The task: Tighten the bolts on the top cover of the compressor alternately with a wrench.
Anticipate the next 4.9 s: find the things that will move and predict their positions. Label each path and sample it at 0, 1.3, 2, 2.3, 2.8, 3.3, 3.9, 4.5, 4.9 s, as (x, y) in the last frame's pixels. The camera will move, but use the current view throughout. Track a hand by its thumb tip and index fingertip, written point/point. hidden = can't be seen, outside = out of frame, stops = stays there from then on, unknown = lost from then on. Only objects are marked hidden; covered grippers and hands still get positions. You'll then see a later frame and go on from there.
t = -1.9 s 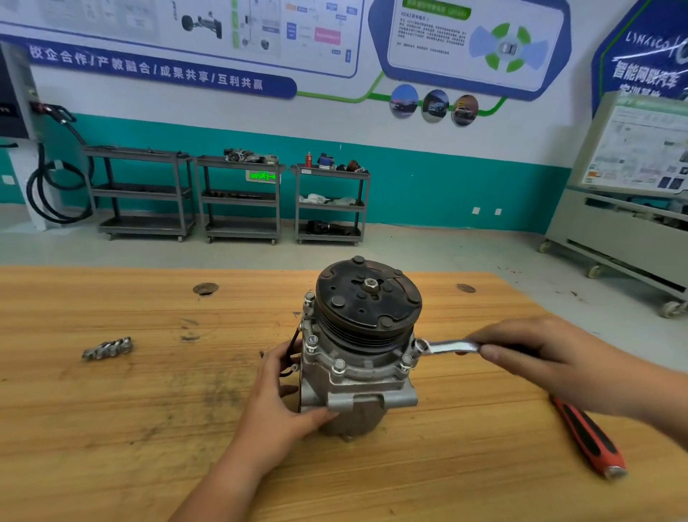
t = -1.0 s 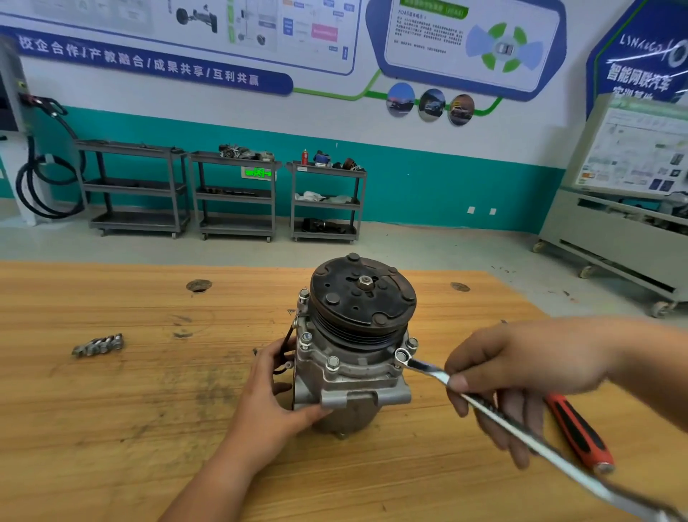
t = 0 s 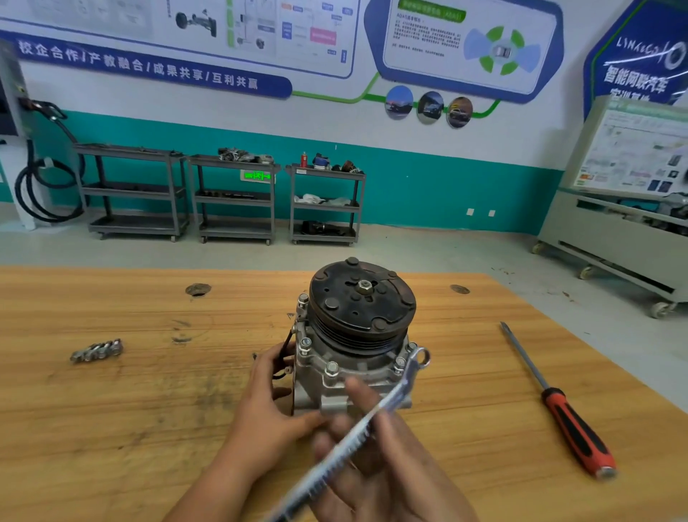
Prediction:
silver double-ended ring wrench: (342, 452) (523, 407) (302, 420) (429, 495) (490, 330) (473, 343) (479, 430) (308, 429) (493, 385)
left hand: (334, 419)/(302, 343) (332, 418)/(297, 343) (323, 408)/(297, 344) (336, 420)/(298, 342) (342, 418)/(299, 342) (334, 418)/(298, 343) (339, 415)/(298, 342) (324, 410)/(301, 349) (340, 420)/(297, 341)
right hand: (366, 399)/(340, 403) (446, 373)/(456, 402) (348, 371)/(311, 381) (415, 473)/(400, 475) (442, 342)/(415, 342) (439, 350)/(425, 362) (426, 390)/(445, 425) (307, 398)/(323, 407) (466, 391)/(439, 396)

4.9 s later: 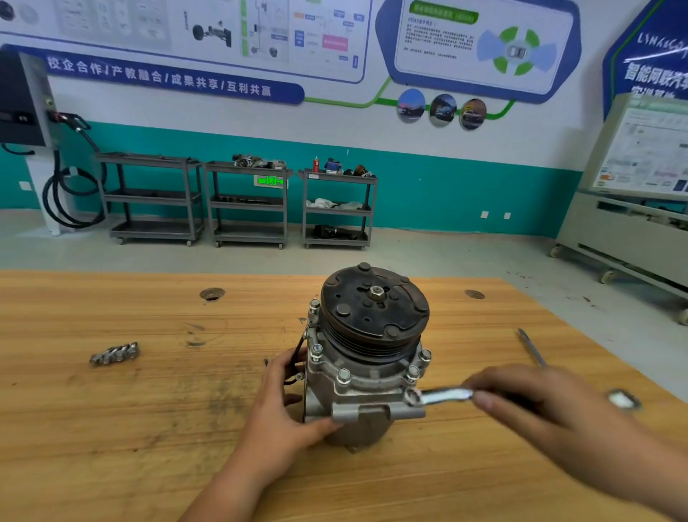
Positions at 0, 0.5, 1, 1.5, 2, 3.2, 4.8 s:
silver double-ended ring wrench: (511, 397) (491, 331) (321, 429) (423, 510) (492, 350) (316, 429) (469, 313)
left hand: (351, 429)/(308, 347) (349, 430)/(309, 347) (336, 423)/(308, 353) (352, 428)/(309, 347) (349, 431)/(308, 346) (332, 410)/(309, 355) (349, 429)/(309, 346)
right hand: (482, 403)/(454, 407) (449, 342)/(439, 347) (369, 379)/(332, 399) (412, 491)/(391, 486) (448, 367)/(425, 367) (343, 407)/(321, 395) (436, 338)/(445, 349)

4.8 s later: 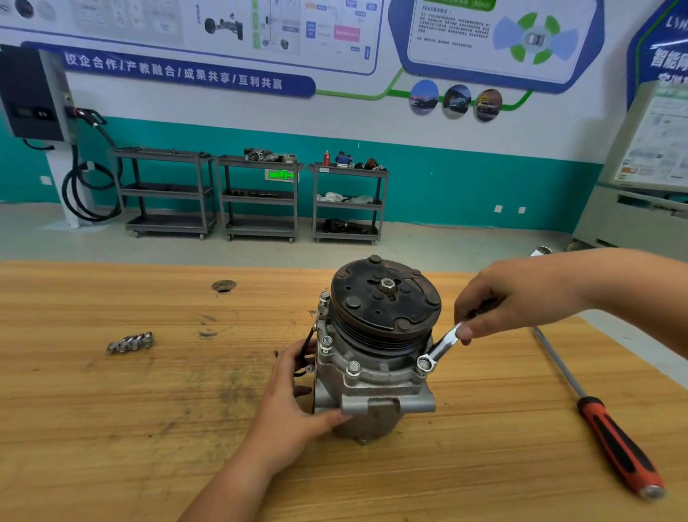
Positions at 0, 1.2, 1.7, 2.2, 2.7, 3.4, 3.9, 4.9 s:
silver double-ended ring wrench: (482, 308) hidden (526, 367) (493, 335) (482, 325) (324, 396) (478, 465) (506, 342)
left hand: (358, 421)/(319, 338) (347, 416)/(322, 346) (353, 419)/(319, 342) (353, 421)/(319, 341) (359, 419)/(320, 339) (353, 403)/(315, 342) (356, 421)/(319, 339) (355, 420)/(318, 341)

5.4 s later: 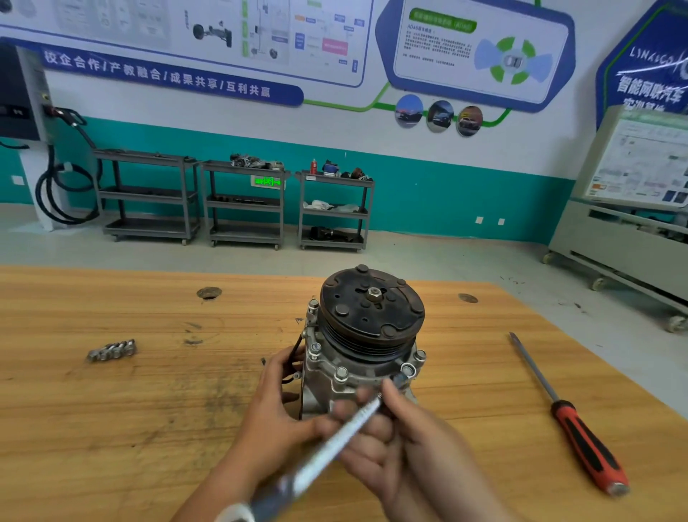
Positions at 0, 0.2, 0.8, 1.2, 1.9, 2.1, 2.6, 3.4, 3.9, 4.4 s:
silver double-ended ring wrench: (334, 444) (308, 389) (513, 380) (475, 325) (316, 410) (305, 371) (450, 489) (462, 329) (353, 456) (367, 502)
left hand: (340, 419)/(308, 352) (328, 393)/(309, 352) (341, 424)/(308, 348) (345, 426)/(307, 347) (327, 407)/(306, 346) (324, 397)/(307, 359) (346, 422)/(304, 346) (348, 424)/(307, 347) (341, 426)/(309, 351) (342, 427)/(309, 348)
right hand: (368, 376)/(346, 411) (354, 352)/(327, 352) (483, 383)/(480, 401) (438, 337)/(437, 351) (360, 377)/(324, 383) (348, 357)/(319, 348) (426, 496)/(413, 505) (434, 340)/(442, 356) (377, 378)/(354, 408) (361, 521)/outside

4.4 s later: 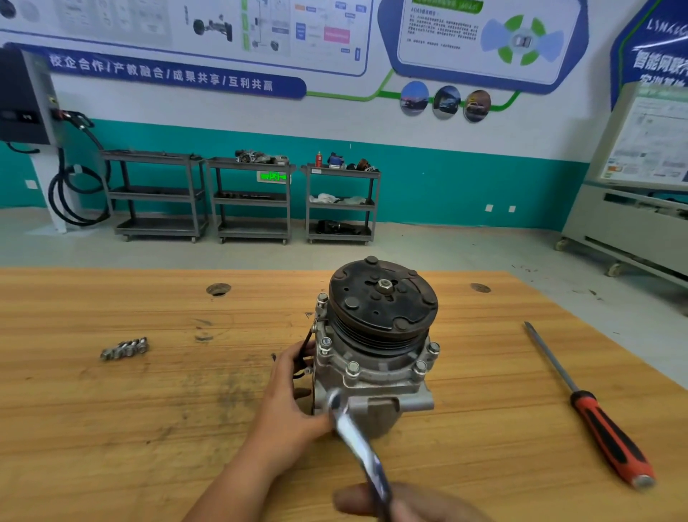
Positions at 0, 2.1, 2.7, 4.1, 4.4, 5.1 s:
silver double-ended ring wrench: (383, 500) (405, 457) (483, 305) (310, 371) outside (483, 310)
left hand: (355, 422)/(319, 342) (362, 427)/(318, 340) (355, 417)/(316, 341) (337, 398)/(328, 372) (360, 421)/(318, 339) (352, 419)/(317, 341)
right hand: (377, 521)/(359, 521) (372, 482)/(342, 475) (452, 320)/(438, 319) (334, 362)/(311, 360) outside (460, 328)/(442, 332)

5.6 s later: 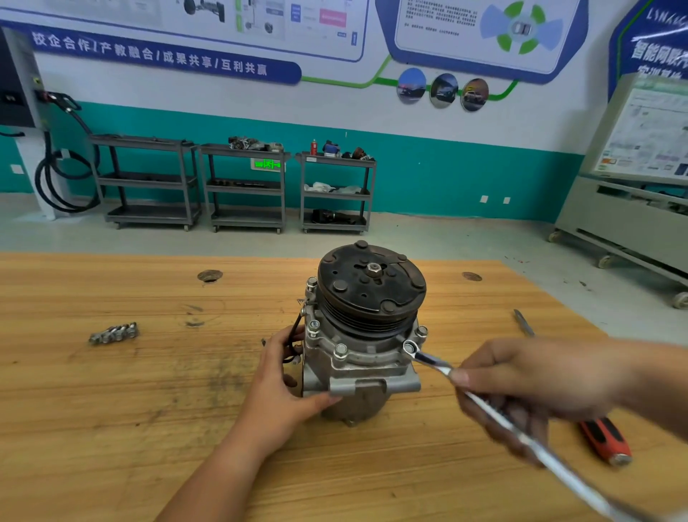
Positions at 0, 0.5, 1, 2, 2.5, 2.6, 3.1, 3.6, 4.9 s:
silver double-ended ring wrench: (511, 428) (295, 351) (410, 503) (456, 289) (464, 303) (474, 313) (436, 438) (295, 339) (458, 289)
right hand: (442, 373)/(480, 418) (344, 320)/(303, 327) (401, 495)/(392, 495) (432, 314)/(422, 313) (434, 321)/(428, 320) (435, 329)/(431, 327) (403, 368)/(414, 412) (336, 334)/(310, 336) (428, 307)/(413, 310)

